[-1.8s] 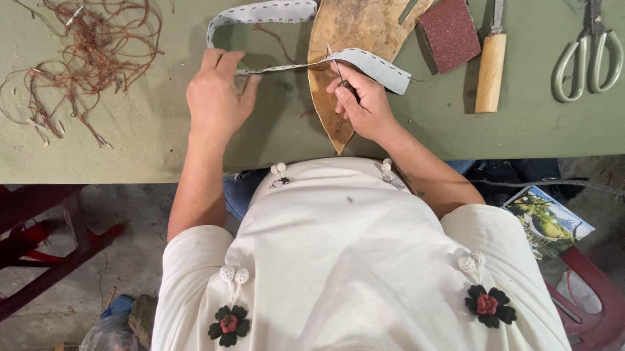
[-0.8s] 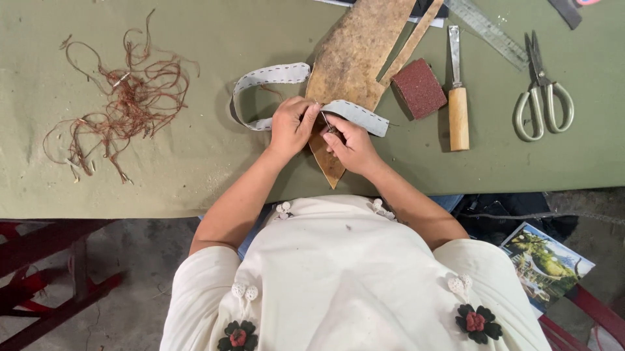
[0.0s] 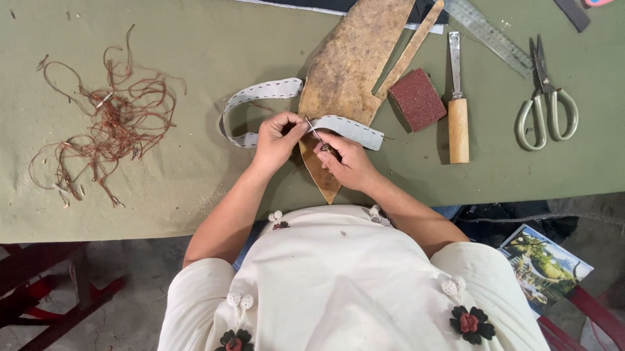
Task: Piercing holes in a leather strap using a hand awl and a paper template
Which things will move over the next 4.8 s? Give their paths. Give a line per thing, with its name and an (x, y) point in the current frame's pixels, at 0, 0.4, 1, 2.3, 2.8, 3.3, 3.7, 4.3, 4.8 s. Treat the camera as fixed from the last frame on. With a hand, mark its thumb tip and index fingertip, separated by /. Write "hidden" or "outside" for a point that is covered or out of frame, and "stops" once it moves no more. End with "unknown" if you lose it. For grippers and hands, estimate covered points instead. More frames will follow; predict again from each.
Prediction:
black leather strap with white stitched paper template: (246, 140) (247, 142) (245, 143) (260, 150) (254, 153) (254, 155) (246, 155) (251, 156) (255, 160)
left hand: (307, 124)/(305, 127) (304, 120)/(303, 126) (300, 117)/(298, 127) (312, 131)/(314, 109) (312, 133)/(309, 127) (313, 132)/(311, 125) (313, 138)/(328, 129) (305, 135)/(303, 139) (312, 137)/(307, 129)

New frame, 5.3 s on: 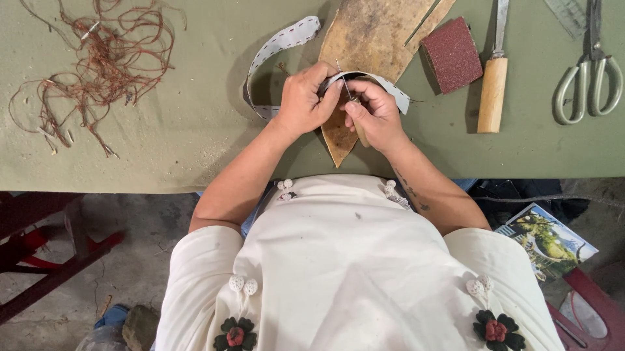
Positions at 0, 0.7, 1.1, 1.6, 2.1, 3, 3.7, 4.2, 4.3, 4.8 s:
black leather strap with white stitched paper template: (268, 111) (259, 97) (256, 98) (256, 94) (256, 91) (258, 88) (262, 88) (262, 87) (262, 88) (333, 69)
wooden-handled awl: (353, 102) (339, 100) (339, 103) (350, 108) (355, 102) (350, 115) (357, 98) (377, 95) (397, 88) (462, 85)
pointed tan leather pad: (369, 47) (373, 46) (377, 59) stops
left hand: (338, 81)/(333, 83) (319, 64)/(319, 86) (313, 61)/(308, 82) (314, 59)/(310, 79) (320, 62)/(319, 78) (322, 62)/(320, 80) (327, 69)/(325, 83) (327, 69)/(326, 81) (326, 68)/(325, 79) (317, 74)/(334, 66)
right hand: (348, 104)/(345, 86) (334, 101)/(329, 80) (335, 109)/(333, 85) (347, 115)/(344, 90) (347, 108)/(344, 85) (343, 121)/(343, 82) (346, 100)/(351, 57) (369, 93)/(389, 53) (387, 85)/(413, 45) (451, 73)/(487, 40)

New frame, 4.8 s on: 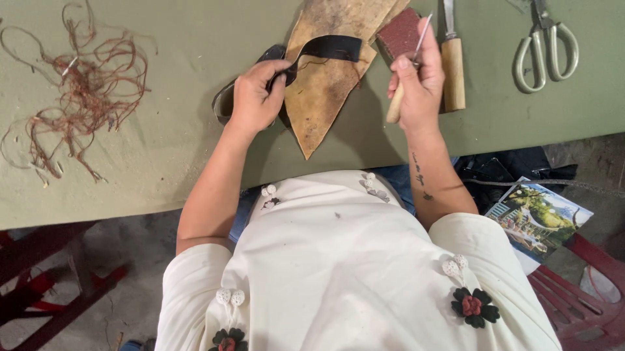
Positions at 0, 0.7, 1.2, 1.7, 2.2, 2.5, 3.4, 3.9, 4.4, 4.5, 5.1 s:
black leather strap with white stitched paper template: (291, 70) (316, 82) (318, 69) (319, 48) (330, 36) (330, 41) (328, 42) (329, 42) (329, 42) (328, 42) (334, 42)
wooden-handled awl: (412, 66) (332, 82) (343, 63) (380, 55) (380, 61) (346, 66) (314, 93) stops
left hand: (277, 77)/(291, 67) (305, 98)/(325, 99) (319, 95)/(303, 72) (280, 84)/(284, 87) (290, 72)/(282, 54) (299, 68)/(291, 58) (286, 65)/(294, 61) (286, 65)/(293, 60) (286, 64)/(294, 61) (286, 64)/(294, 61) (293, 60)/(290, 68)
right hand: (400, 57)/(426, 22) (308, 84)/(300, 57) (313, 58)/(313, 40) (368, 34)/(385, 5) (360, 48)/(396, 9) (331, 70)/(354, 32) (313, 101)/(306, 75) stops

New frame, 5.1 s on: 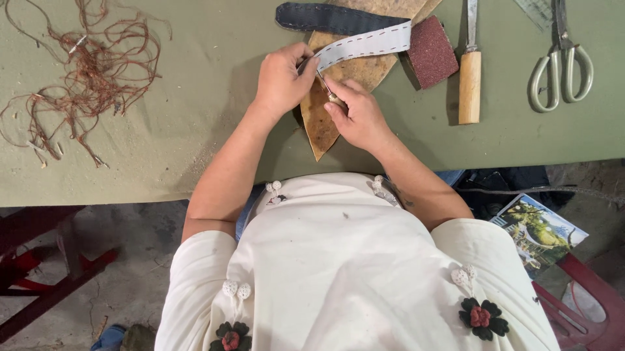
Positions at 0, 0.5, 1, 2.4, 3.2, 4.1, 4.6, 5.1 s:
black leather strap with white stitched paper template: (357, 46) (365, 43) (374, 61) (371, 81) (371, 83) (377, 83) (371, 85) (370, 84)
left hand: (314, 59)/(310, 67) (314, 57)/(316, 65) (326, 75)/(327, 76) (313, 78)/(318, 84) (180, 94)/(184, 90) (329, 94)/(325, 64) (303, 79)/(312, 69) (309, 76)/(312, 82)

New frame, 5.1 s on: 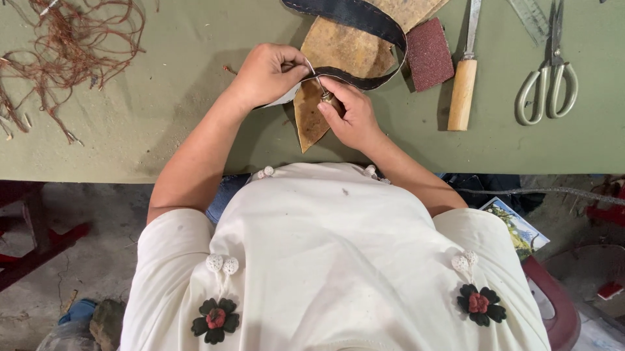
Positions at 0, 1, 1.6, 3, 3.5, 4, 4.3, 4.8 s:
black leather strap with white stitched paper template: (367, 83) (369, 85) (367, 85) (356, 57) (355, 58) (355, 60) (355, 59) (352, 52)
wooden-handled awl: (327, 97) (329, 94) (330, 97) (334, 107) (335, 107) (333, 105) (329, 105) (324, 104)
left hand: (306, 68)/(309, 74) (306, 81)/(307, 64) (312, 76)/(309, 70) (307, 66)/(304, 71) (305, 67)/(302, 73) (306, 64)/(305, 70) (303, 64)/(301, 73) (300, 61)/(297, 69)

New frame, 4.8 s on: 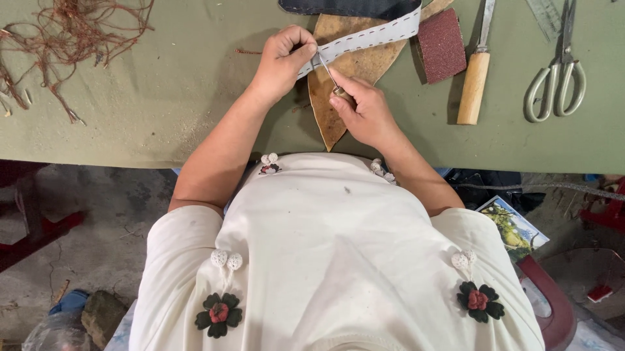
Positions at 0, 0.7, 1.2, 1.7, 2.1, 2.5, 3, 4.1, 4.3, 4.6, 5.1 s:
black leather strap with white stitched paper template: (369, 38) (367, 34) (365, 23) (365, 20) (368, 22) (368, 26) (367, 28) stops
wooden-handled awl: (338, 91) (341, 91) (336, 87) (341, 82) (344, 83) (344, 89) (348, 90) (346, 92) (345, 88) (348, 86) (350, 84)
left hand: (315, 46)/(312, 54) (316, 45)/(311, 55) (313, 40)/(310, 49) (320, 47)/(322, 54) (321, 50)/(326, 55) (322, 52)/(325, 56) (323, 52)/(324, 57) (319, 50)/(319, 58) (319, 50)/(319, 57) (319, 49)/(324, 52) (321, 50)/(324, 55)
right hand: (335, 98)/(331, 70) (336, 99)/(331, 69) (332, 97)/(328, 66) (337, 91)/(335, 62) (340, 90)/(334, 67) (344, 90)/(332, 73) (347, 92)/(334, 75) (348, 93)/(333, 75) (341, 94)/(336, 72) (342, 94)/(343, 70) (343, 93)/(344, 66)

